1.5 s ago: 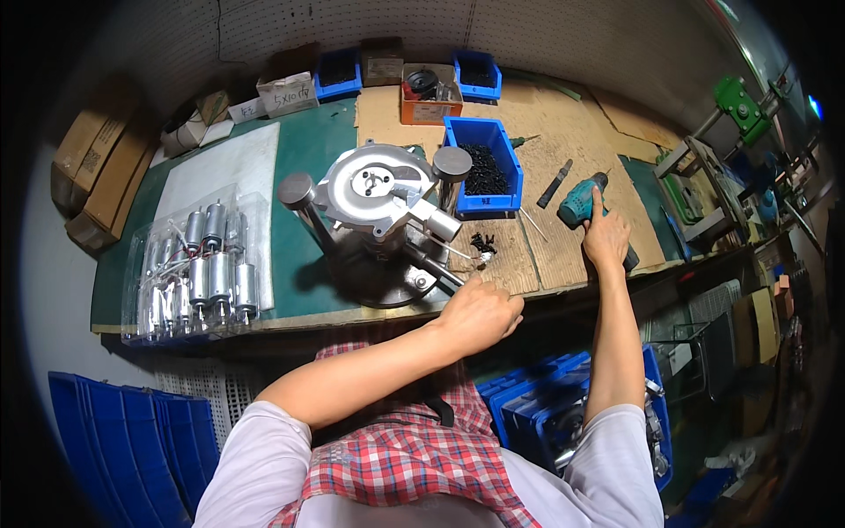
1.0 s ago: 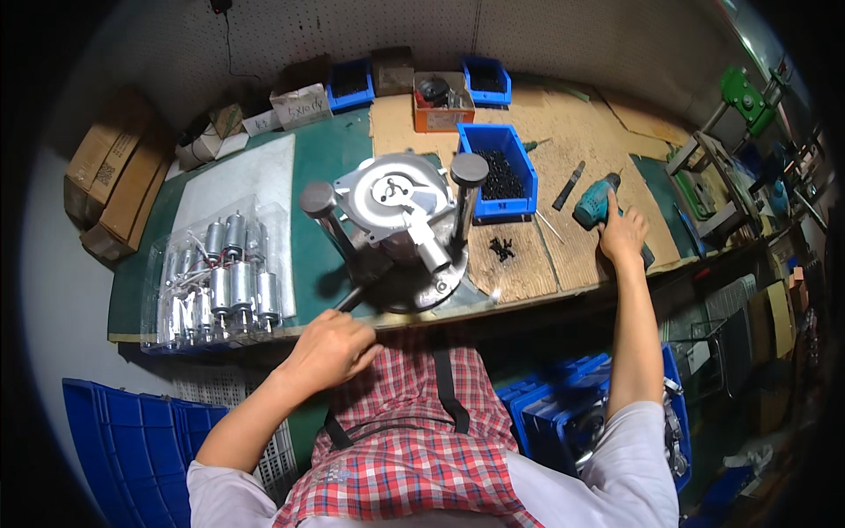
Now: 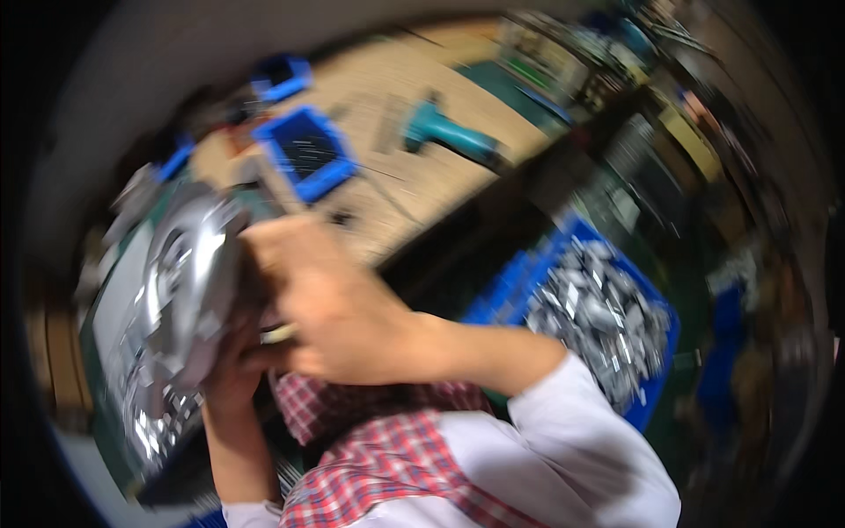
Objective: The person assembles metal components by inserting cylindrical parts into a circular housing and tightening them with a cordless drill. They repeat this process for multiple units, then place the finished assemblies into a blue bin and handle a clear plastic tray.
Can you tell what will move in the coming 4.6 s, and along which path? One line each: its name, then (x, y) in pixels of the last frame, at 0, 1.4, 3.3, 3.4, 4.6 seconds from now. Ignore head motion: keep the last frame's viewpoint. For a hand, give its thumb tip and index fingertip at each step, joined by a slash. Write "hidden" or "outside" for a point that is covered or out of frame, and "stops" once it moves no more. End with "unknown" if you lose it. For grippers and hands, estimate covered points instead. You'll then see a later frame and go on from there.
left hand: (232, 324)/(237, 282) (134, 380)/(128, 362) unknown
right hand: (266, 340)/(259, 276) (667, 216)/(672, 202) (175, 359)/(156, 372) (168, 357)/(152, 372) unknown

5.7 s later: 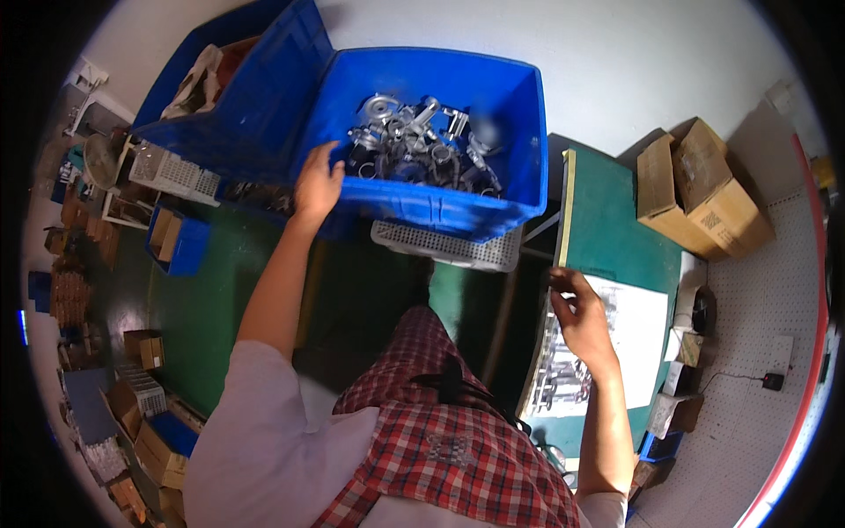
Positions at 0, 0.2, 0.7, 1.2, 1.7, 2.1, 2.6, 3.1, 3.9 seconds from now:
bunch of cast metal housings: hidden hidden (456, 187) (468, 166) (666, 317) (601, 440) (588, 435) (591, 440) hidden
bunch of cast metal housings: hidden hidden (411, 177) (415, 175) (402, 159) (581, 151) (676, 393) (682, 423) (682, 423)
left hand: (339, 162)/(334, 140) (406, 171)/(401, 150) (411, 210)/(410, 187) (415, 206)/(411, 189) (382, 166)/(387, 141) (522, 134)/(534, 106) (644, 379)/(658, 386) (635, 357)/(655, 363) (363, 197)/(362, 174)
right hand: (556, 296)/(555, 272) (502, 197)/(500, 172) (484, 182)/(478, 149) (486, 147)/(488, 138) (685, 316)/(697, 305) (615, 451)/(622, 446) (595, 448)/(612, 447) (620, 451)/(634, 453) (472, 212)/(486, 199)

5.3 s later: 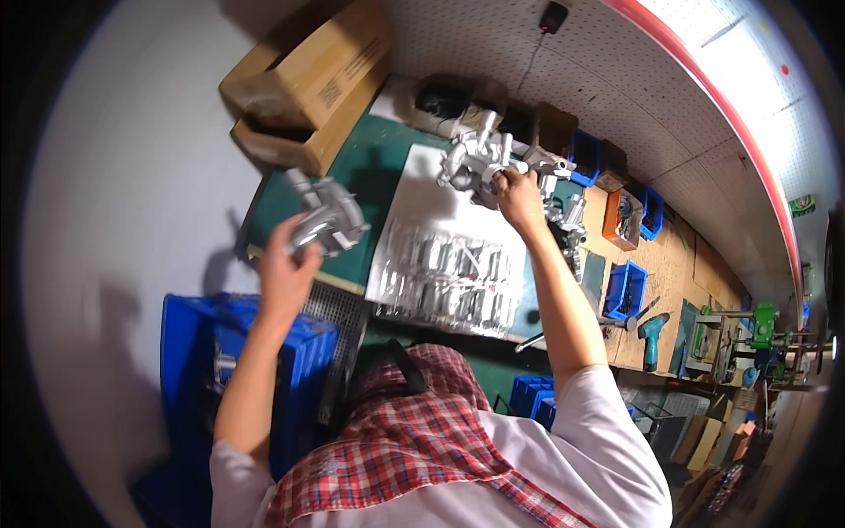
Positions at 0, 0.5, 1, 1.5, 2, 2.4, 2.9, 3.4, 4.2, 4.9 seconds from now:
bunch of cast metal housings: (478, 161) (509, 185) (513, 196) stops
cast metal housing: (326, 215) (452, 202) (460, 207) stops
bunch of cast metal housings: hidden hidden hidden (271, 386) (282, 393) (238, 395) (525, 161) (586, 222) (582, 218) hidden
cast metal housing: hidden hidden hidden (261, 432) (274, 430) (264, 440) (219, 359) (361, 245) (499, 180) (499, 180)
left hand: (313, 244)/(303, 215) (468, 211)/(442, 185) (253, 383)/(244, 374) (278, 445)/(254, 446) (275, 440)/(272, 437) (252, 451)/(246, 447) (209, 372)/(206, 369) (360, 247)/(352, 238) (313, 282)/(297, 252) (246, 435)/(221, 435)
right hand: (498, 176)/(499, 175) (525, 178)/(536, 172) (353, 266)/(340, 259) (273, 377)/(263, 358) (283, 419)/(286, 399) (250, 399)/(258, 393) (533, 193)/(536, 189) (607, 235)/(611, 232) (594, 227)/(620, 215) (254, 362)/(243, 359)

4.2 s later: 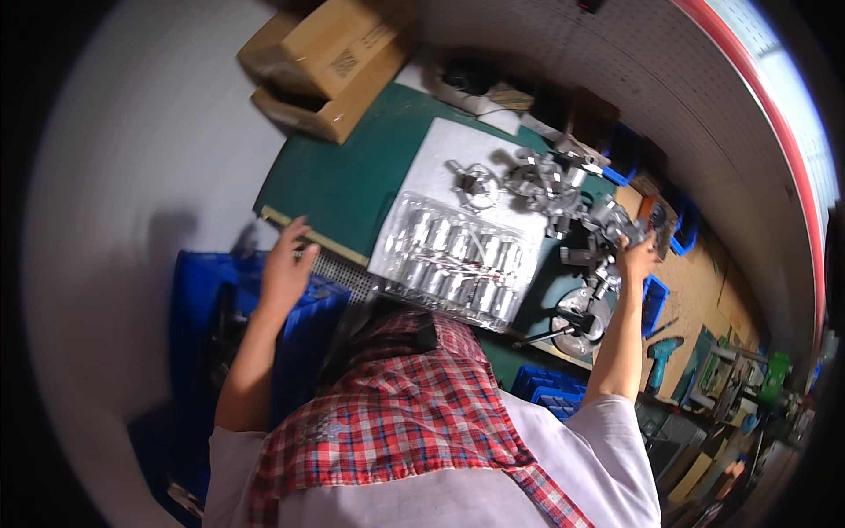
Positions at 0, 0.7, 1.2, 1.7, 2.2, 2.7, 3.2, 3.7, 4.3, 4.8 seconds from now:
bunch of cast metal housings: (613, 224) hidden hidden hidden hidden (624, 246) (624, 246) (624, 246) (624, 246) hidden
pair of round metal housings: hidden (235, 363) (252, 357) (257, 358) (263, 359) (197, 325) (478, 148) (487, 143) (457, 148) hidden
bunch of cast metal housings: (254, 301) (254, 301) (255, 308) (256, 322) (243, 318) (373, 213) (600, 205) (598, 201) (583, 198) hidden
left hand: (314, 248)/(303, 217) (242, 379)/(219, 376) (239, 368)/(247, 370) (250, 366)/(262, 349) (257, 364)/(266, 353) (189, 346)/(200, 328) (463, 141)/(471, 150) (478, 137)/(466, 152) (412, 178)/(398, 204) (343, 451)/(340, 451)
right hand: (624, 237)/(653, 231) (257, 312)/(248, 308) (242, 317)/(229, 317) (260, 325)/(252, 315) (240, 319)/(237, 314) (387, 241)/(391, 229) (623, 222)/(620, 214) (612, 223)/(623, 194) (514, 221)/(520, 193) (282, 334)/(259, 330)

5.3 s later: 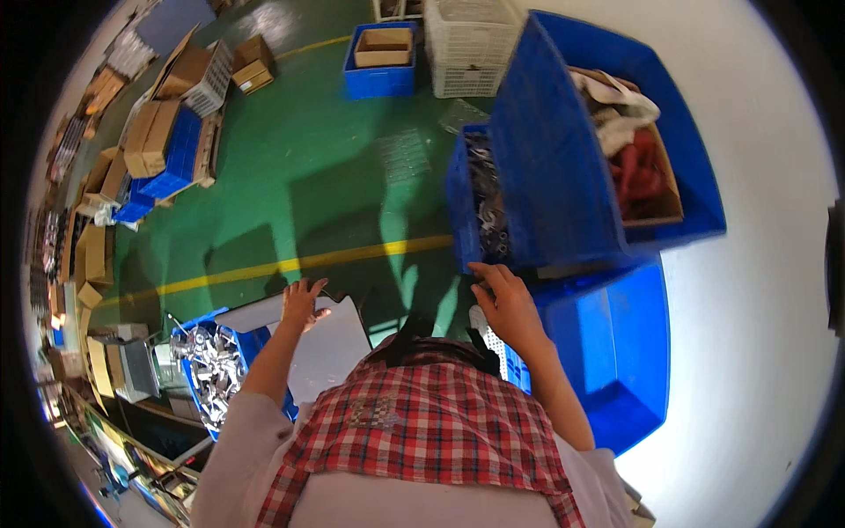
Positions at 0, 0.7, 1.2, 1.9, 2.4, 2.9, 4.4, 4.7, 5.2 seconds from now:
clear plastic tray: (403, 154) (403, 154) (403, 154) (403, 154) (403, 154) (403, 154) (375, 148) (391, 162) (373, 115)
clear plastic tray: (463, 116) (463, 116) (463, 116) (463, 116) (463, 116) (463, 116) (465, 144) (448, 134) (443, 76)
left hand: (327, 305)/(320, 281) (308, 304)/(303, 301) (255, 191)/(256, 188) (314, 86)/(316, 87) (343, 99)/(343, 97) (343, 97)/(342, 85) (382, 98)/(383, 92) (388, 99)/(390, 96) (372, 57)/(378, 54)
right hand: (476, 290)/(473, 267) (446, 154)/(445, 152) (417, 93)/(418, 94) (424, 111)/(427, 115) (427, 105)/(428, 108) (416, 134)/(422, 135) (471, 141)/(486, 131) (464, 133)/(473, 132) (458, 74)/(460, 71)

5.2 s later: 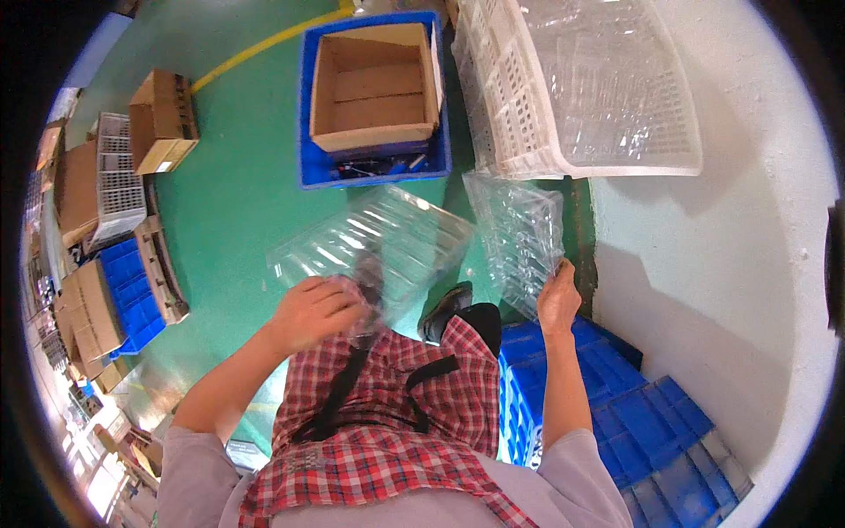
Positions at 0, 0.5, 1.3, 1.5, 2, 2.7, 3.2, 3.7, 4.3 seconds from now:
clear plastic tray: (372, 253) (287, 179) (413, 65) (401, 96) (406, 49) (357, 42) (406, 5) (375, 24) (356, 47)
clear plastic tray: (518, 240) (516, 152) outside (350, 56) outside outside outside outside outside
left hand: (342, 320)/(356, 312) (217, 394)/(228, 402) unknown
right hand: (554, 275)/(560, 261) (563, 254)/(537, 232) (546, 82)/(555, 28) (461, 129)/(538, 12) outside outside outside outside unknown

